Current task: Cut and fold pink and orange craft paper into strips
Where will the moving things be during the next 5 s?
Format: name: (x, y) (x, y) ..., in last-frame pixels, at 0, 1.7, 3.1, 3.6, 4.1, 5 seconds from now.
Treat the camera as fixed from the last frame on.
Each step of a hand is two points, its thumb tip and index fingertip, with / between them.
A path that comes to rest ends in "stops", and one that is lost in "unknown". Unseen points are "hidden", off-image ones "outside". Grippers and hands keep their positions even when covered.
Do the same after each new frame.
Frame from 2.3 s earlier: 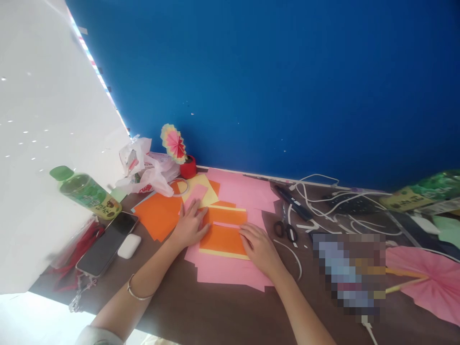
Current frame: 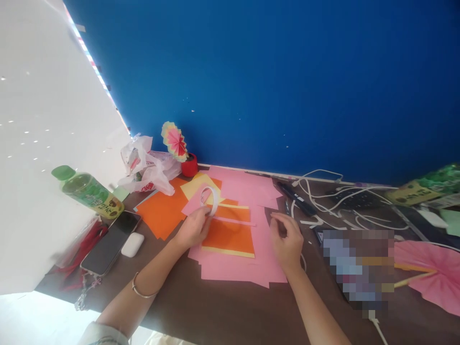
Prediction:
white tape roll: (210, 200) (212, 211) (223, 230) (219, 224) (220, 226) (203, 217)
black and yellow utility knife: (297, 200) (305, 193) (237, 235) (237, 229) (237, 227) (241, 229)
left hand: (209, 218)/(212, 214) (204, 207)/(205, 209) (224, 229)/(225, 213) (229, 235)/(226, 216) (223, 224)/(223, 214) (202, 199)/(192, 215)
right hand: (275, 221)/(269, 217) (305, 202)/(305, 204) (229, 244)/(235, 240) (227, 243)/(233, 238) (228, 241)/(234, 235) (246, 239)/(241, 229)

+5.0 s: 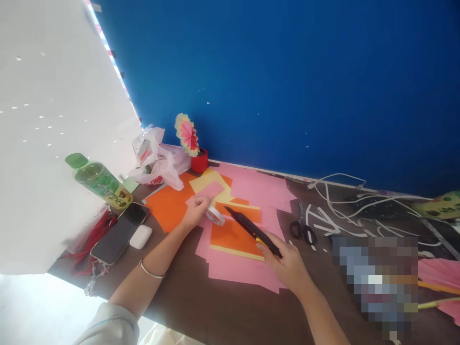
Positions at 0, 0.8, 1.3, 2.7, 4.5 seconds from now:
black and yellow utility knife: (254, 231) (250, 238) (258, 236) (252, 239) (257, 243)
left hand: (213, 197)/(202, 212) (215, 198)/(206, 211) (216, 207)/(212, 212) (217, 204)/(210, 214) (223, 205)/(213, 214)
right hand: (258, 242)/(253, 230) (255, 249)/(249, 230) (262, 247)/(257, 228) (258, 248)/(252, 231) (265, 255)/(256, 233)

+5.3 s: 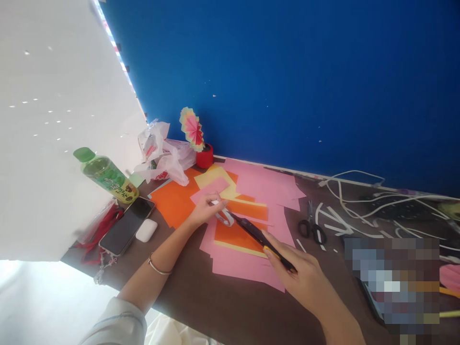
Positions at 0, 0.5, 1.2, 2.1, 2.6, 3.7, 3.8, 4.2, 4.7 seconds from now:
white tape roll: (224, 214) (223, 213) (222, 213) (222, 212) (221, 211) (215, 205) (217, 207) stops
black and yellow utility knife: (264, 241) (263, 241) (262, 241) (262, 241) (260, 240) (270, 237) (276, 234) (257, 238) (256, 238)
right hand: (270, 253)/(262, 231) (269, 253)/(261, 230) (269, 254)/(261, 231) (268, 253)/(261, 230) (267, 252)/(259, 230) (274, 247)/(267, 226) (277, 245)/(273, 224) (263, 248)/(258, 228) (261, 248)/(257, 229)

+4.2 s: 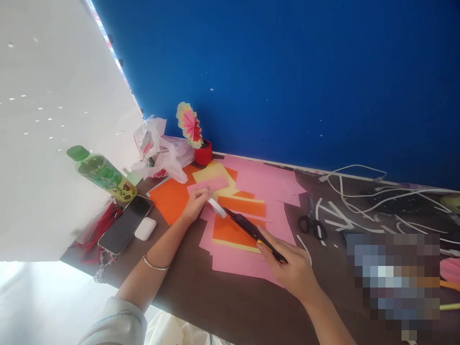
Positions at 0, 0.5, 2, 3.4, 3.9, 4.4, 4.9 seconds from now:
white tape roll: (216, 207) (216, 207) (217, 205) (215, 203) (214, 202) (211, 199) (214, 204)
left hand: (212, 190)/(204, 202) (213, 189)/(205, 202) (216, 187)/(208, 200) (213, 183)/(203, 197) (212, 183)/(204, 196) (207, 180)/(201, 194) (211, 189)/(203, 200)

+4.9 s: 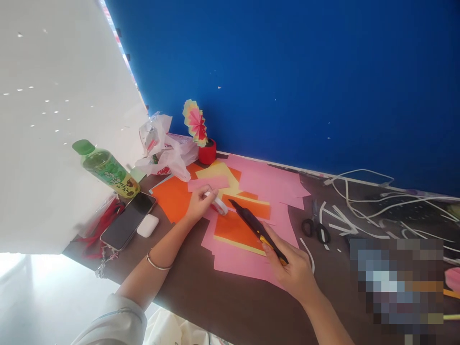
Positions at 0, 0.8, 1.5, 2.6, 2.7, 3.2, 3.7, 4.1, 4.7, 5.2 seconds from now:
white tape roll: (218, 203) (217, 204) (218, 204) (213, 199) (215, 199) (217, 204) (222, 215) (224, 214) (233, 207) (238, 201)
black and yellow utility knife: (259, 230) (256, 235) (256, 236) (258, 225) (269, 214) (255, 214) (254, 215) (249, 215) (267, 210) (270, 214)
left hand: (216, 188)/(207, 200) (218, 190)/(209, 201) (218, 188)/(208, 200) (210, 182)/(203, 194) (211, 183)/(204, 195) (208, 189)/(205, 201) (218, 201)/(211, 211) (217, 203)/(213, 213) (223, 197)/(218, 208) (230, 186)/(223, 197)
right hand: (267, 245)/(263, 221) (263, 247)/(257, 227) (263, 249)/(256, 226) (266, 240)/(263, 220) (269, 233)/(271, 214) (260, 228)/(259, 215) (258, 229)/(259, 217) (256, 231)/(255, 220) (269, 221)/(268, 213) (273, 231)/(271, 219)

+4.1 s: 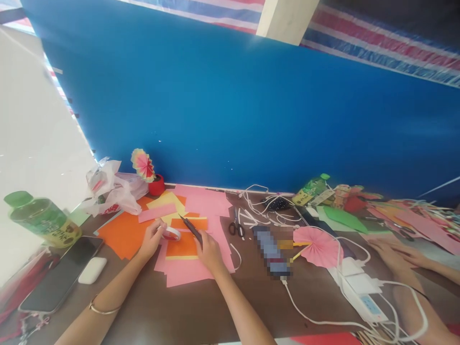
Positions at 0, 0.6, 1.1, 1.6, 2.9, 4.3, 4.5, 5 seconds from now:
white tape roll: (172, 233) (177, 224) (182, 220) (179, 221) stops
black and yellow utility knife: (192, 229) (203, 221) (204, 223) (207, 229) (199, 239) stops
left hand: (165, 224)/(163, 234) (168, 218)/(166, 228) (175, 209)/(170, 220) (175, 208)/(170, 218) (173, 209)/(165, 219) stops
right hand: (198, 240)/(197, 232) (204, 229)/(205, 224) (206, 234)/(205, 227) (208, 239)/(209, 229) (206, 247)/(202, 235) stops

